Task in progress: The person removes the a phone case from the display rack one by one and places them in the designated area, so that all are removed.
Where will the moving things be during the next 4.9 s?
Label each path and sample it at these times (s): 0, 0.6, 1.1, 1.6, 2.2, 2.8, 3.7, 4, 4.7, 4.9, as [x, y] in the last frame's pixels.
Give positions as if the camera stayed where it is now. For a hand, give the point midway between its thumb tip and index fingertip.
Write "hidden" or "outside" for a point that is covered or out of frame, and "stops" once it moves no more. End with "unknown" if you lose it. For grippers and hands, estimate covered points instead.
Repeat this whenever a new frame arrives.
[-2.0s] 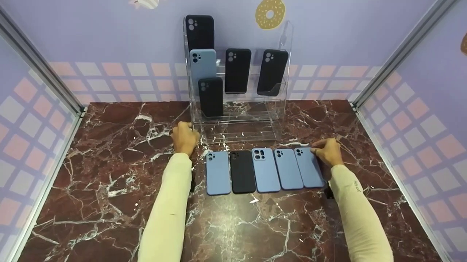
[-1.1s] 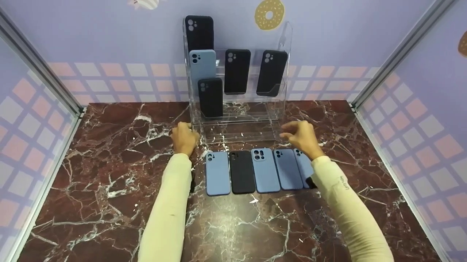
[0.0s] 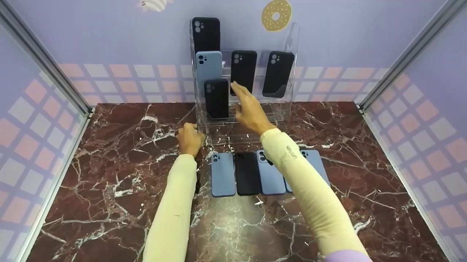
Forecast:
black phone case: [217, 99] [217, 99] [218, 102] [219, 100] [229, 104] [290, 121] [341, 154] [343, 162] [338, 167] [338, 168]
right hand: [231, 92] [221, 83] [224, 87] [227, 85] [239, 86] [301, 104] [348, 133] [348, 138] [339, 143] [338, 144]

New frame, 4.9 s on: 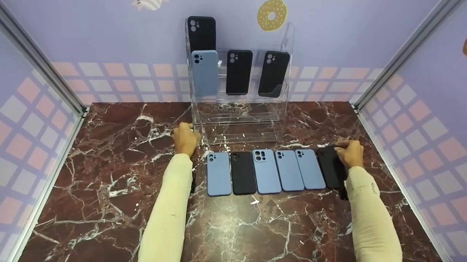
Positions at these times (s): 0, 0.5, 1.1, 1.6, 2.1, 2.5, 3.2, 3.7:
left hand: [192, 127] [192, 126] [192, 127] [192, 127] [192, 127] [193, 125] [214, 91] [259, 65]
right hand: [333, 143] [332, 144] [315, 130] [287, 126] [279, 125] stops

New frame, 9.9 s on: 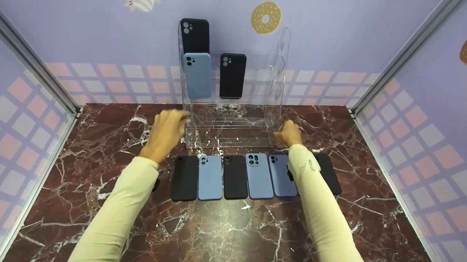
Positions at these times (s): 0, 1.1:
left hand: [188, 115] [230, 54]

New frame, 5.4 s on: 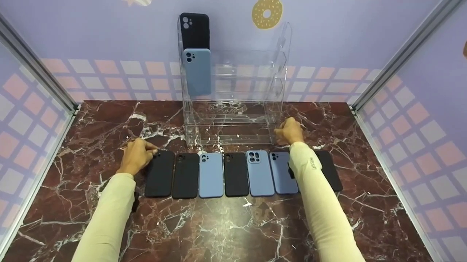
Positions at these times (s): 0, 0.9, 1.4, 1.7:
left hand: [154, 146] [150, 136] [154, 72] [177, 54]

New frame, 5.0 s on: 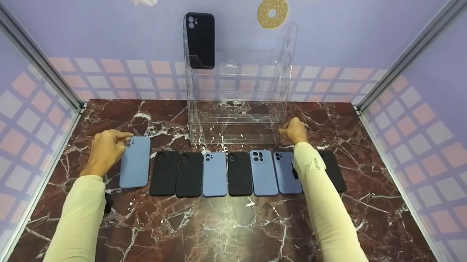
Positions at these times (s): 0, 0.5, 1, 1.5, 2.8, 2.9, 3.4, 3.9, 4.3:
light blue phone case: [135, 162] [137, 168] [138, 169] [140, 171] [141, 172] stops
left hand: [128, 133] [132, 139] [135, 141] [137, 143] [138, 147] [137, 146] [135, 117] [147, 64] [171, 32]

